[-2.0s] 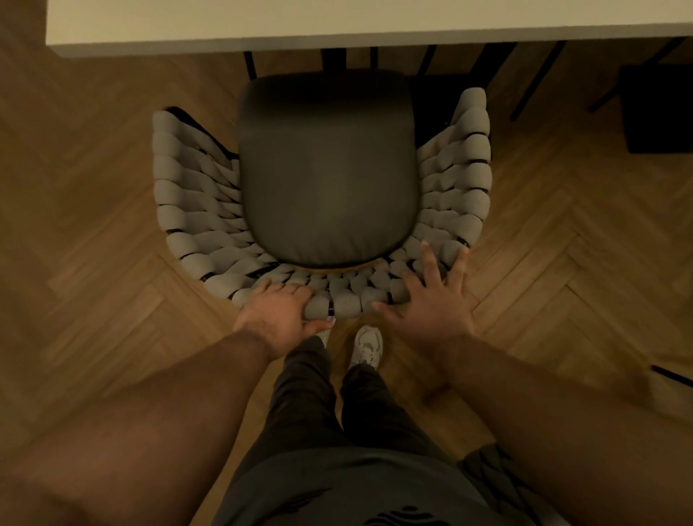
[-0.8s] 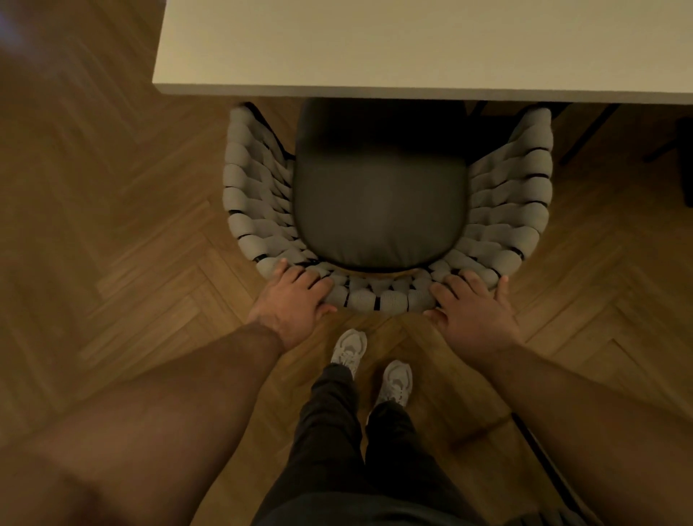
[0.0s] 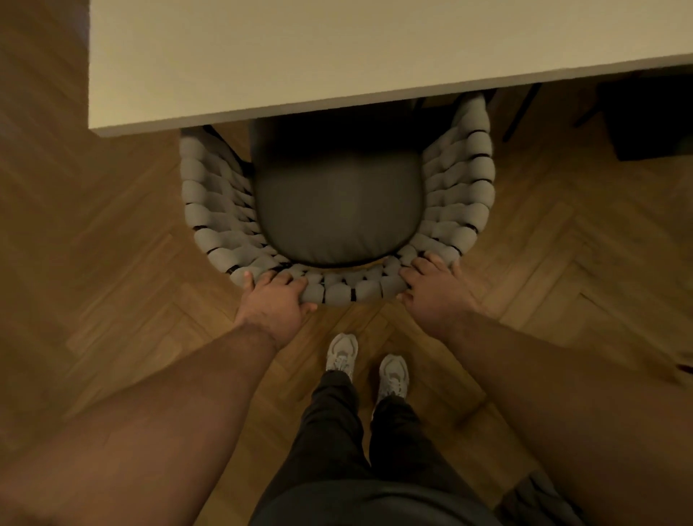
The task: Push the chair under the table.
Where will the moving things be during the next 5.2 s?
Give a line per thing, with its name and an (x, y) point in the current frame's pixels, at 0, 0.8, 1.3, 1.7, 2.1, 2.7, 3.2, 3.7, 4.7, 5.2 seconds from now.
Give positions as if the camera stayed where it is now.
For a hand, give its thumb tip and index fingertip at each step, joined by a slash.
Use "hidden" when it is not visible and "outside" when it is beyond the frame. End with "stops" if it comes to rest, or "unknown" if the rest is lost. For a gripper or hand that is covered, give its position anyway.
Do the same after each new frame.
woven chair with teal seat: (538, 504) (538, 504) outside outside outside outside outside outside outside outside
left hand: (313, 298)/(304, 277) (410, 301)/(412, 291) (512, 400)/(531, 377) outside/(645, 515) outside outside outside (615, 501)/(621, 492) (608, 436)/(614, 420) (612, 390)/(610, 365)
right hand: (401, 289)/(401, 263) (528, 400)/(536, 383) outside outside outside outside outside outside outside (665, 496)/(650, 484)

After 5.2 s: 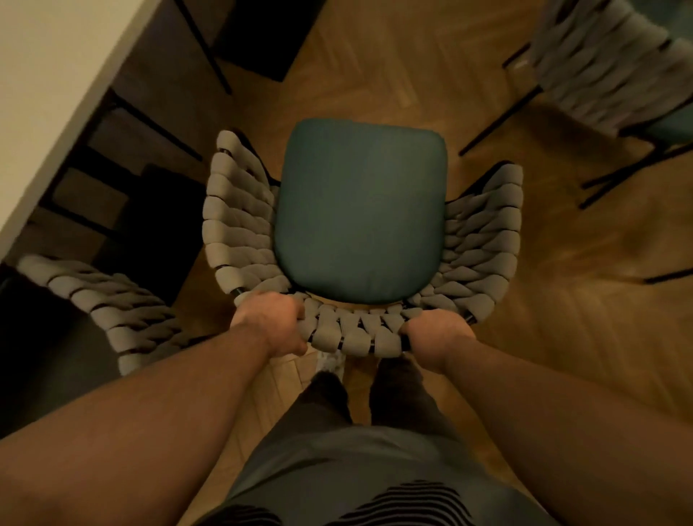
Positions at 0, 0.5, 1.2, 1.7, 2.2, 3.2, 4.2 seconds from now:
woven chair with teal seat: (361, 222) (299, 209) (272, 167) (290, 150) (298, 171) (245, 173) (217, 173)
left hand: (306, 345)/(303, 319) (315, 337)/(300, 318) (339, 265)/(320, 264) (372, 239)/(349, 257) (390, 255)/(364, 271) (290, 268)/(266, 279) (209, 284)/(196, 303)
right hand: (421, 343)/(414, 342) (412, 272)/(404, 278) (399, 181)/(395, 195) (413, 156)/(405, 172) (418, 159)/(410, 176) (368, 168)/(347, 190) (344, 203)/(310, 214)

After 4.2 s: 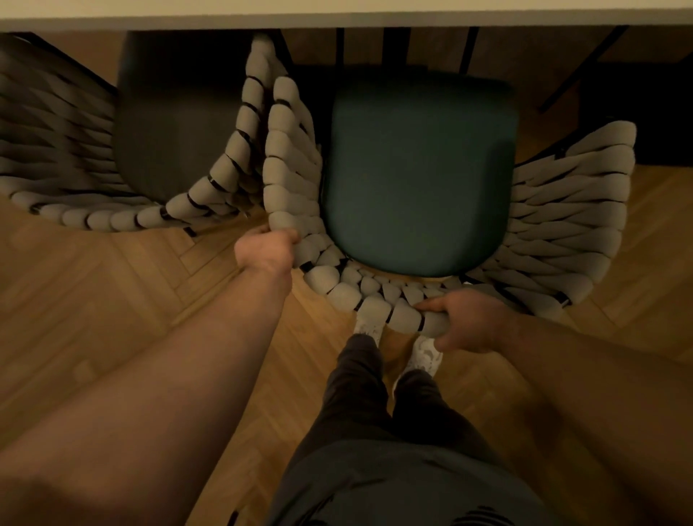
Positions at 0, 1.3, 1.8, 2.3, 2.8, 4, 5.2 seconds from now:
woven chair with teal seat: (417, 190) (421, 150) (440, 110) (443, 112) (454, 118) outside outside
left hand: (297, 232)/(277, 224) (344, 268)/(355, 245) (363, 224)/(372, 202) (361, 230)/(371, 208) (390, 232)/(377, 221) outside outside
right hand: (435, 341)/(412, 299) (460, 288)/(435, 274) (482, 228)/(463, 225) (480, 234)/(457, 216) (523, 278)/(516, 244) outside outside

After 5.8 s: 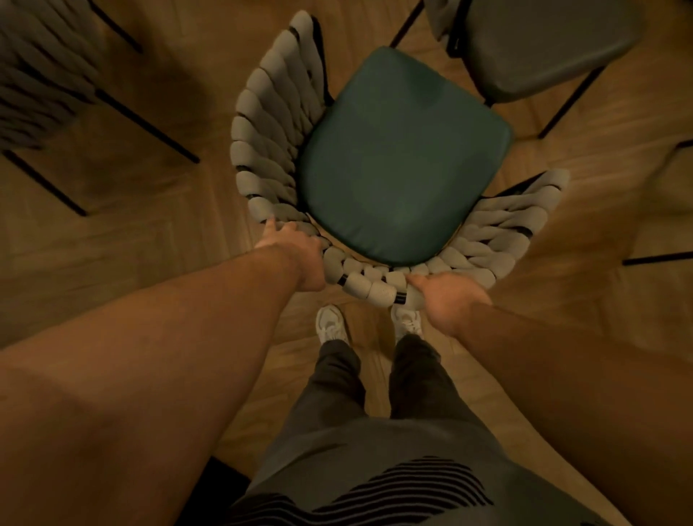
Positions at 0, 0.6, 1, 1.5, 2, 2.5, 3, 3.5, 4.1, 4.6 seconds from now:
woven chair with teal seat: (398, 168) (389, 205) (347, 260) (292, 378) (314, 402) outside outside outside outside outside
left hand: (318, 274)/(317, 248) (301, 309)/(306, 291) (301, 378)/(304, 349) (327, 462)/(319, 419) (366, 472)/(349, 437) (406, 507)/(384, 479) (420, 521)/(395, 500) (431, 479)/(413, 467) (439, 512)/(420, 502) outside
right hand: (429, 300)/(409, 272) (441, 311)/(407, 295) (433, 315)/(396, 312) (420, 366)/(391, 352) (430, 350)/(421, 354) (418, 365)/(417, 364) (365, 385)/(368, 380) (321, 383)/(326, 376) (299, 407)/(305, 400) (272, 437)/(280, 430)

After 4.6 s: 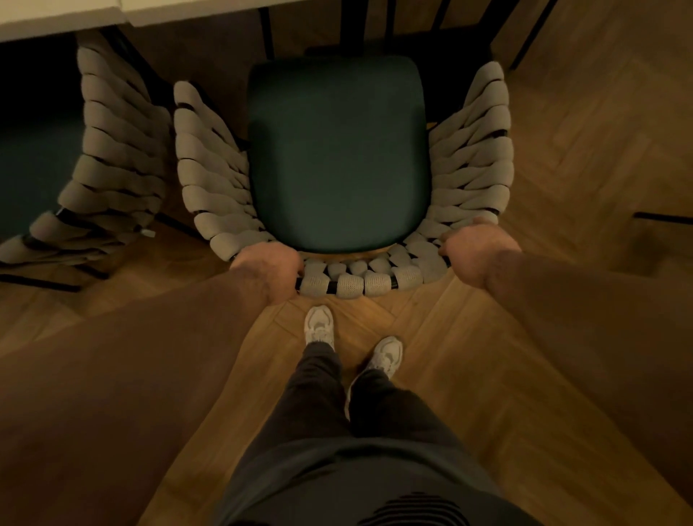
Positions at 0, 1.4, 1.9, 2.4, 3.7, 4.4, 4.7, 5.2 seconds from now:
woven chair with teal seat: (340, 168) (359, 140) (359, 120) (369, 117) (350, 90) (371, 76) stops
left hand: (297, 290)/(297, 275) (403, 267)/(396, 243) (413, 233)/(404, 211) (379, 242)/(364, 219) (343, 190)/(340, 169) (408, 132)/(408, 129) (536, 117)/(544, 116) outside
right hand: (463, 256)/(451, 257) (481, 152)/(495, 150) (505, 125)/(516, 119) (439, 224)/(433, 201) (418, 170)/(416, 154) (545, 145)/(538, 154) outside/(692, 212) outside

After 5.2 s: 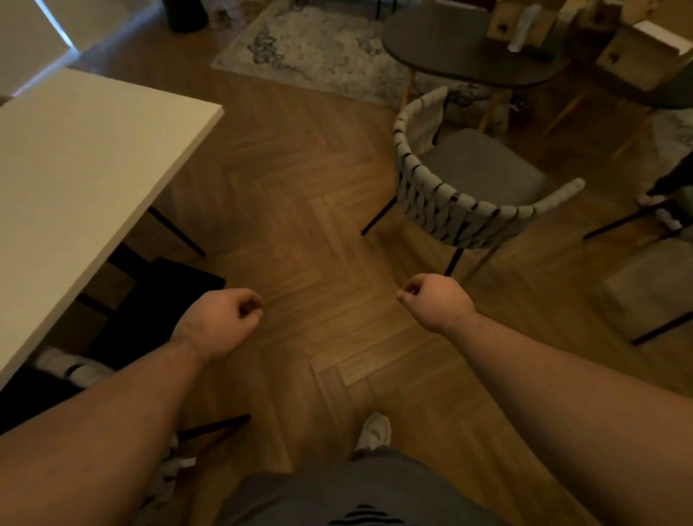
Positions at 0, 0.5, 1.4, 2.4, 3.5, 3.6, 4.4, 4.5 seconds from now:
woven chair with gray seat: (476, 179) (476, 179) (471, 172) (468, 183) (385, 208) (378, 210) (321, 266) (314, 273)
left hand: (264, 311)/(268, 305) (325, 240)/(327, 237) (422, 175)/(427, 162) (429, 186)/(432, 179) (362, 247)/(365, 241) (357, 251)/(361, 247) (367, 329)/(358, 322) (365, 337)/(359, 328)
right hand: (399, 288)/(406, 292) (438, 241)/(442, 246) (464, 181)/(470, 178) (464, 206)/(455, 195) (437, 249)/(424, 244) (434, 252)/(421, 248) (422, 279)/(403, 287) (419, 281)/(402, 291)

